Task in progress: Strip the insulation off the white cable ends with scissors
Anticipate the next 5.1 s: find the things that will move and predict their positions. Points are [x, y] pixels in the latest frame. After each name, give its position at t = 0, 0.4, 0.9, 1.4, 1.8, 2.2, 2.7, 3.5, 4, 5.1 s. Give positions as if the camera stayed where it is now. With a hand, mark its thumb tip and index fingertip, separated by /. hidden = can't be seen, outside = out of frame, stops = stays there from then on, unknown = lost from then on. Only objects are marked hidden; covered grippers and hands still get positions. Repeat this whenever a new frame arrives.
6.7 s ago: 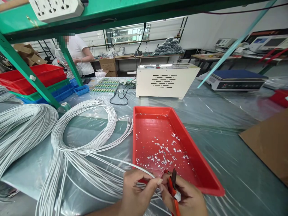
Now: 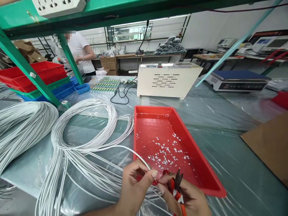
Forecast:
orange-handled scissors: hidden [175, 187] [175, 186] [174, 185] [176, 188] [176, 187] [182, 168] [182, 186] [179, 188] [174, 187]
single white cable: [134, 152] [134, 153] [135, 150] [135, 152] [134, 154] [135, 152] [141, 147] [144, 136] stops
left hand: [156, 171]/[153, 178] [159, 173]/[154, 180] [156, 169]/[152, 180] [156, 170]/[154, 181] [157, 172]/[157, 184] [153, 167]/[155, 179] [162, 158]/[161, 161] [160, 146]/[161, 151] [160, 148]/[163, 153] [160, 148]/[164, 152]

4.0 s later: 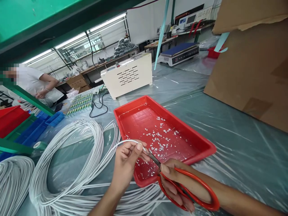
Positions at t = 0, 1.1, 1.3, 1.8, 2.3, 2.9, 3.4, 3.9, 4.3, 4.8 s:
orange-handled scissors: [176, 177] [172, 178] [180, 171] [173, 166] [169, 167] [170, 168] [182, 159] [182, 158] [177, 151] [175, 153]
single white cable: [125, 141] [124, 143] [125, 146] [130, 158] [130, 161] [129, 154] [136, 155] [120, 170] stops
left hand: [142, 144]/[147, 148] [142, 145]/[147, 147] [145, 147]/[149, 149] [153, 155]/[155, 154] [154, 158]/[159, 157] [153, 153]/[157, 152] [163, 162]/[171, 167] [158, 160]/[162, 159] [162, 161]/[164, 162] [164, 163]/[162, 164]
right hand: [159, 164]/[175, 195] [159, 173]/[171, 193] [157, 169]/[169, 175] [160, 159]/[161, 161] [164, 162]/[165, 166] [166, 164]/[163, 166] [161, 153]/[164, 156] [162, 158]/[165, 160] [163, 154]/[164, 159] [161, 158]/[162, 160]

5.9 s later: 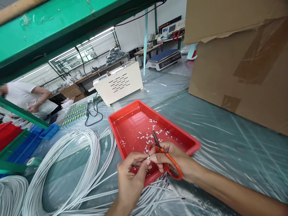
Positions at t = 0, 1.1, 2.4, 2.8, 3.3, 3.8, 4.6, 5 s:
orange-handled scissors: [164, 154] [163, 154] [163, 153] [164, 154] [163, 154] [163, 159] [160, 158] [160, 158]
single white cable: [114, 174] [115, 173] [115, 169] [114, 172] [118, 165] [107, 179] stops
left hand: [149, 162]/[149, 158] [148, 163]/[149, 152] [148, 163]/[151, 156] [150, 163]/[151, 156] [148, 163]/[151, 159] [146, 160]/[143, 154] [149, 163]/[146, 156] [149, 164]/[146, 157]
right hand: [150, 159]/[148, 158] [149, 160]/[149, 157] [153, 161]/[152, 159] [152, 160]/[151, 159] [151, 160]/[151, 160] [152, 156]/[166, 160] [155, 153]/[164, 157] [155, 153]/[163, 156]

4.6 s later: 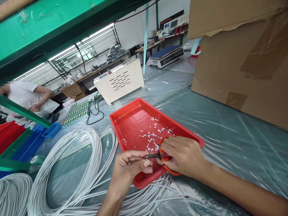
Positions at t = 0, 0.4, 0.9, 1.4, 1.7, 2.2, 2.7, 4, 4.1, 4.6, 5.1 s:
orange-handled scissors: [162, 157] [162, 157] [167, 159] [167, 164] [172, 161] [171, 154] [170, 157] [172, 152] [173, 145] [173, 137] [173, 145]
single white cable: [108, 179] [108, 179] [108, 179] [119, 165] [126, 162] [120, 167] [145, 172] [113, 188] [114, 188] hidden hidden
left hand: [151, 161]/[148, 155] [151, 162]/[148, 155] [149, 159]/[144, 145] [148, 163]/[154, 162] [147, 166]/[154, 163] [147, 163]/[153, 158] [149, 157]/[154, 157] [155, 162]/[157, 161] [157, 165]/[159, 165] outside/[185, 191] [126, 201]/[128, 182]
right hand: [157, 151]/[166, 155] [157, 152]/[166, 154] [156, 155]/[168, 162] [152, 158]/[158, 163] [153, 157]/[158, 163] [154, 152]/[160, 159] [154, 158]/[152, 153] [158, 156]/[157, 157] [157, 147]/[158, 148] [160, 137]/[160, 139] [160, 145]/[162, 148]

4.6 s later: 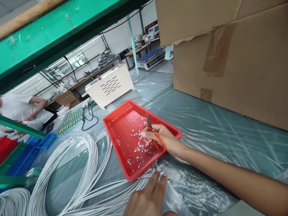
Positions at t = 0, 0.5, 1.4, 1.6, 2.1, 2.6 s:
orange-handled scissors: [153, 132] [153, 139] [158, 138] [156, 137] [151, 141] [153, 137]
left hand: outside/[167, 176] [120, 195]/[121, 178] outside/[128, 196] outside/[128, 204] outside/[131, 208] [147, 196]/[151, 184]
right hand: [142, 134]/[143, 135] [142, 140]/[145, 143] [147, 133]/[150, 136] [146, 135]/[152, 138] [146, 143]/[149, 145] [147, 138]/[150, 141]

